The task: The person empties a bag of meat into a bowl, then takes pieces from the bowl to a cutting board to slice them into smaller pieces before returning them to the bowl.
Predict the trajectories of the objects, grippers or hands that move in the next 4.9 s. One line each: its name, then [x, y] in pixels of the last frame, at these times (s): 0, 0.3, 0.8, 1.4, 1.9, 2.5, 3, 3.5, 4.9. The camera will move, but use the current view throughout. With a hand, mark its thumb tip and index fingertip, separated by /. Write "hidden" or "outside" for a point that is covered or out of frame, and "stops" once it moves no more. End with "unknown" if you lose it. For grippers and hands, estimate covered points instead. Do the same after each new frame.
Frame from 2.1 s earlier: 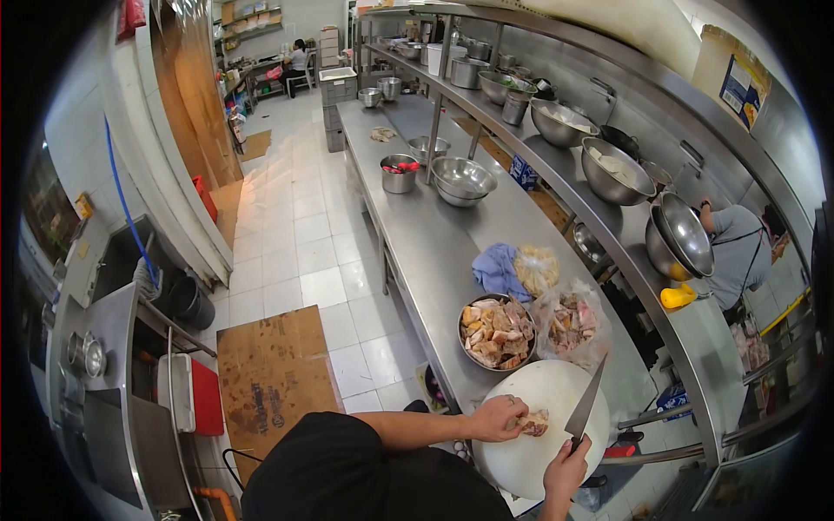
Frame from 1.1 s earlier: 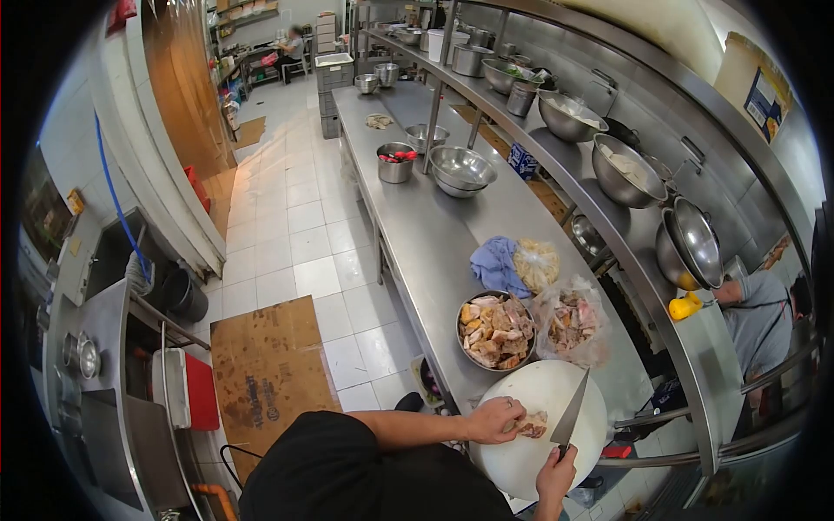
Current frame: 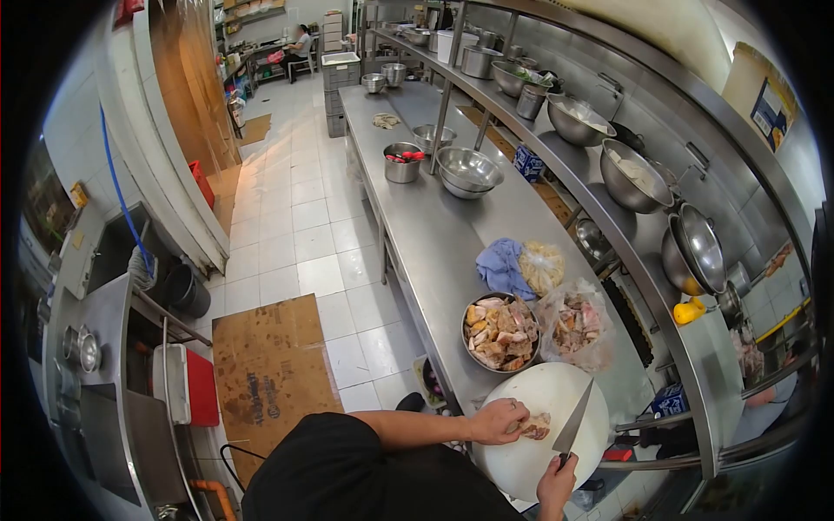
large kitchen knife with black handle: [572, 426] [571, 426] [577, 426] [556, 417] [589, 416] [565, 412] [547, 407] [551, 417] [542, 390]
pale and reddish meat chunk: [536, 426] [536, 425] [540, 425] [541, 427] [542, 426] [537, 429] [543, 426] [538, 428] [542, 361]
left hand: [519, 427]/[523, 417] [519, 428]/[524, 417] [516, 425]/[522, 414] [530, 429]/[539, 420] [526, 427]/[532, 418] [523, 427]/[528, 417] [529, 426]/[535, 419] [528, 426]/[533, 422] [551, 377]/[560, 360]
right hand: [558, 456]/[567, 451] [559, 456]/[568, 449] [566, 460]/[579, 453] [557, 444]/[562, 447] [567, 443]/[579, 439] [559, 443]/[568, 439] [541, 441]/[551, 438] [545, 450]/[554, 443] [537, 398]/[530, 403]

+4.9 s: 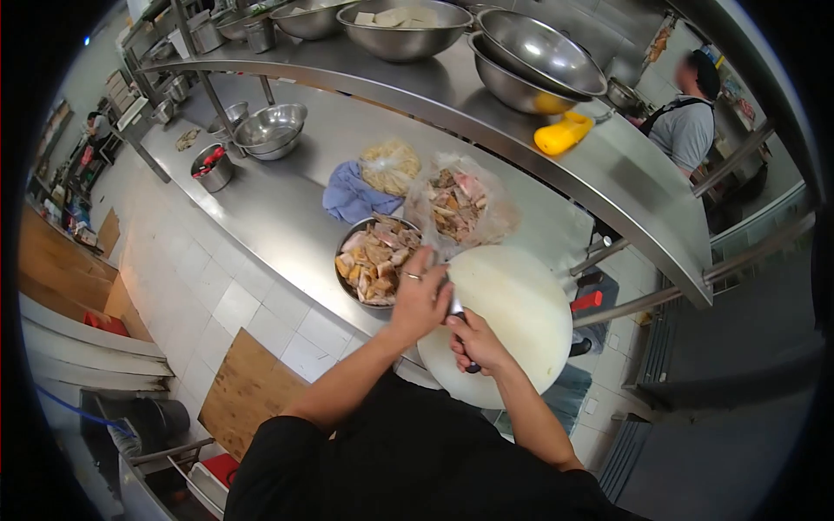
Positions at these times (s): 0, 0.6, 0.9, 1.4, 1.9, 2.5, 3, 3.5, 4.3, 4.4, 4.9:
large kitchen knife with black handle: [450, 302] [483, 296] [506, 312] [515, 312] [516, 310] [516, 308] [517, 310] [517, 312] [508, 306] [487, 313] [471, 308]
left hand: [450, 285]/[446, 263] [383, 205]/[378, 198] [400, 231]/[390, 211] [473, 210]/[472, 188] [440, 209]/[442, 187] [446, 214]/[448, 192] [439, 219]/[443, 185] [458, 186]/[457, 179] [473, 313]/[474, 282] [463, 311]/[458, 292] [455, 325]/[453, 312]
right hand: [449, 314]/[447, 322] [488, 317]/[482, 321] [503, 334]/[496, 337] [506, 333]/[502, 337] [505, 332]/[503, 337] [506, 330]/[503, 336] [507, 330]/[504, 339] [508, 330]/[505, 339] [509, 352]/[523, 336] [495, 354]/[509, 337] [485, 334]/[493, 329]

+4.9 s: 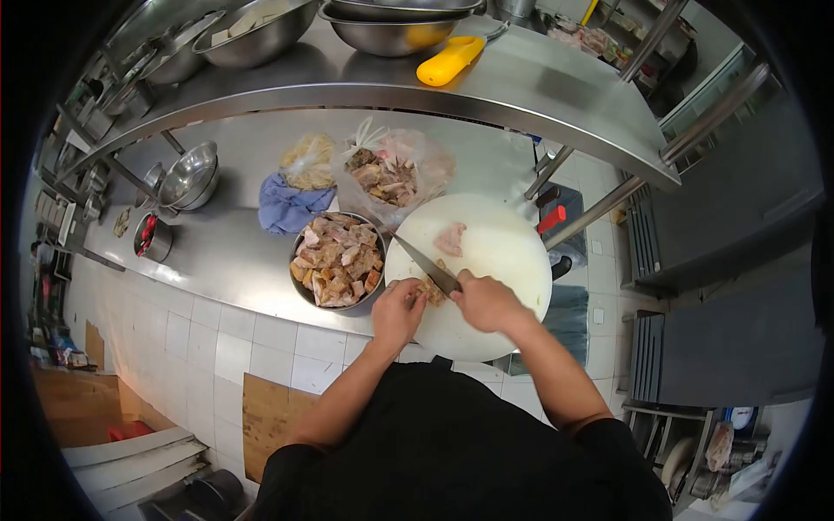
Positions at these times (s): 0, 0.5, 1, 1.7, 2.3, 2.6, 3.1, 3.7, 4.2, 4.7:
large kitchen knife with black handle: [434, 270] [495, 336] [381, 298] [511, 298] [509, 296] [518, 298] [509, 263] [452, 255] [492, 299] [363, 265]
flat brown meat slab: [435, 289] [447, 286] [332, 255] [341, 251] [341, 251] [341, 251] [341, 251] [341, 251] [341, 251] hidden
small pink meat piece: [451, 238] [451, 238] [451, 238] [451, 232] [382, 194] hidden hidden hidden hidden hidden
narrow brown meat piece: hidden hidden hidden hidden hidden [363, 159] [461, 273] [453, 279] [447, 279] [329, 261]
left hand: [425, 292]/[418, 280] [463, 300]/[446, 251] [363, 254]/[351, 224] [448, 247]/[455, 225] [388, 207]/[383, 194] [377, 183]/[370, 165] [443, 282]/[453, 277] [447, 296]/[443, 286] [466, 289]/[464, 253] [336, 274]/[302, 256]
right hand: [457, 290]/[464, 281] [511, 355]/[503, 362] [401, 317]/[404, 323] [508, 326]/[502, 325] [509, 324]/[502, 324] [512, 326]/[506, 325] [515, 306]/[522, 305] [474, 279]/[484, 272] [502, 318]/[495, 326] [379, 292]/[384, 301]

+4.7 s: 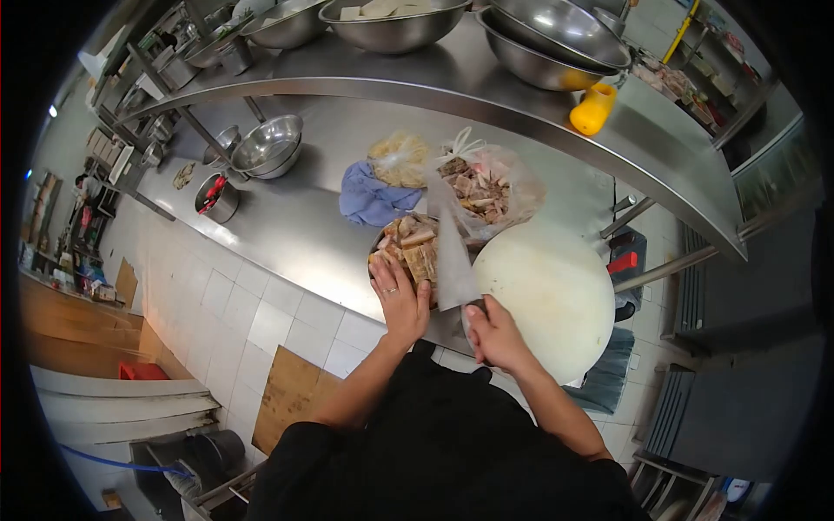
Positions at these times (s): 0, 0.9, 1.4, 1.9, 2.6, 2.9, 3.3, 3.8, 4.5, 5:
large kitchen knife with black handle: [456, 277] [562, 304] [561, 303] [578, 308] [579, 297] [573, 304] [580, 300] [571, 272] [568, 270] [559, 274]
small tan meat strip: hidden hidden hidden [544, 262] [524, 269] [544, 267] [531, 265] stops
left hand: [423, 279]/[390, 254] [463, 226]/[453, 208] [496, 182]/[499, 164] [549, 276]/[554, 251] [537, 272]/[533, 273] [559, 275]/[549, 263] [530, 259]/[520, 246] [550, 304]/[553, 290] [547, 302]/[545, 292] [544, 304]/[541, 296]
right hand: [469, 308]/[469, 316] [555, 333]/[552, 336] [555, 333]/[552, 337] [568, 340]/[567, 342] [579, 336]/[588, 332] [580, 339]/[587, 334] [585, 336]/[592, 329] [584, 293]/[593, 298] [578, 287]/[585, 292] [572, 290]/[582, 291]

